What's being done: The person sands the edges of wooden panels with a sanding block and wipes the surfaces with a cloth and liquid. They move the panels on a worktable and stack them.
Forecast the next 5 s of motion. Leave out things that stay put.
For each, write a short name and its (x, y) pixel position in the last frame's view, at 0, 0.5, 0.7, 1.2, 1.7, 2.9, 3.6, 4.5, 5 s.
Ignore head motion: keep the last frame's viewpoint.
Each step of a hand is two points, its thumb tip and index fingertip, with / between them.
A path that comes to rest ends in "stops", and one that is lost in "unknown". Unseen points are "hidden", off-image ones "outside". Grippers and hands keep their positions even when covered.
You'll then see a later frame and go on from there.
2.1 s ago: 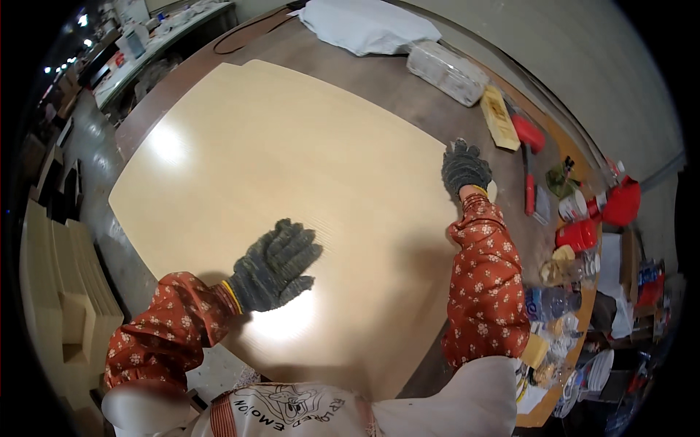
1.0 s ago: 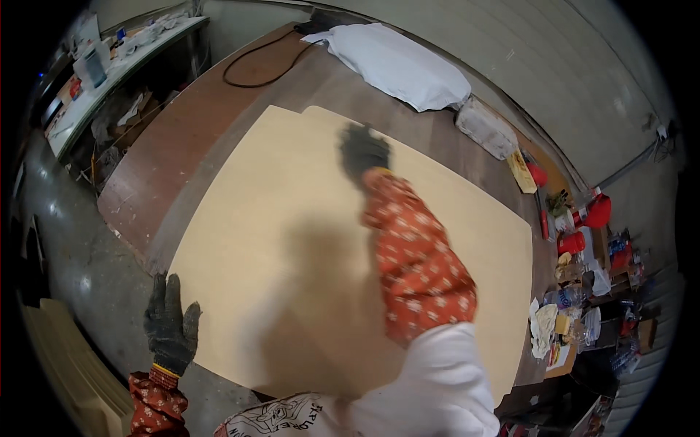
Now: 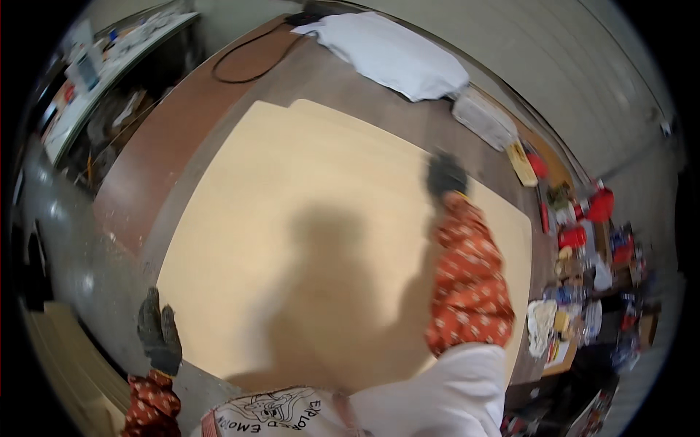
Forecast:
small sanding block: hidden (401, 137) (310, 99) (284, 95) (194, 238) (169, 292) (191, 205) (165, 238) (148, 274)
left hand: (167, 311)/(157, 291) (178, 314)/(166, 295) (185, 319)/(174, 296) (190, 324)/(176, 302) (186, 321)/(173, 299) (227, 322)/(226, 307) (232, 300)/(244, 297) (251, 326)/(253, 308) (258, 324)/(258, 312)
right hand: (432, 166)/(435, 162) (394, 147)/(399, 134) (303, 110)/(312, 98) (277, 102)/(287, 91) (209, 252)/(193, 241) (181, 299)/(168, 289) (200, 223)/(187, 210) (174, 243)/(162, 234) (162, 282)/(148, 276)

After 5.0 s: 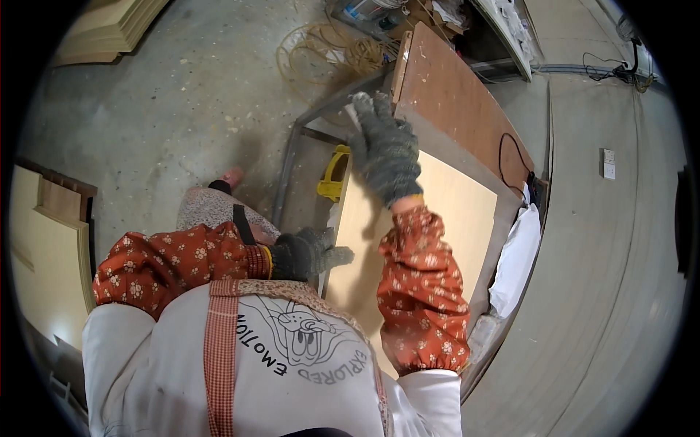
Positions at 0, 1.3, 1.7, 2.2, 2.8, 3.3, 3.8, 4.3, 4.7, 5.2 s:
small sanding block: (360, 110) (364, 146) (329, 347) (338, 307) (320, 338) (307, 406) (337, 231) (335, 283) (317, 372) (329, 182)
left hand: (342, 271)/(335, 250) (301, 133)/(316, 141) (389, 184)/(394, 166) (389, 177)/(391, 166) (353, 138)/(380, 144) (377, 149)/(400, 131) (390, 195)/(411, 215) (391, 197)/(415, 215) (395, 198)/(417, 218) (399, 193)/(417, 213)
right hand: (355, 137)/(355, 109) (339, 188)/(356, 160) (308, 353)/(318, 341) (317, 312)/(328, 305) (296, 330)/(326, 332) (299, 398)/(316, 408) (317, 231)/(339, 248) (319, 259)/(335, 294) (310, 353)/(323, 370) (315, 164)/(334, 182)

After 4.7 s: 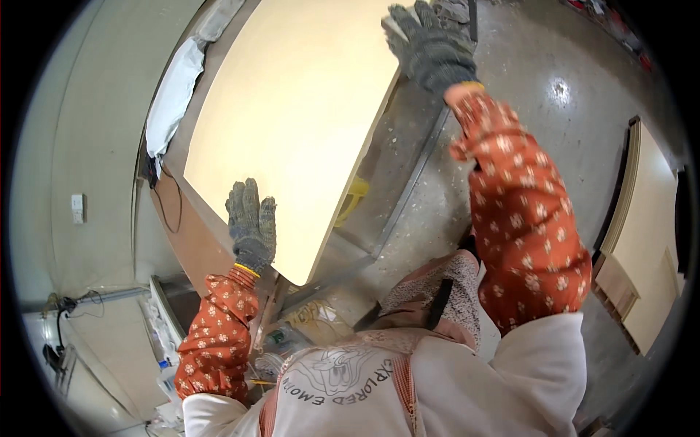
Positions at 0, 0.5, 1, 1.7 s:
small sanding block: (396, 24) (323, 251) hidden hidden
left hand: (269, 207)/(251, 184) (267, 209)/(252, 186) (269, 201)/(256, 174) (283, 172)/(272, 146)
right hand: (399, 49)/(388, 25) (334, 267)/(316, 253) (341, 175)/(353, 143) (336, 221)/(362, 195)

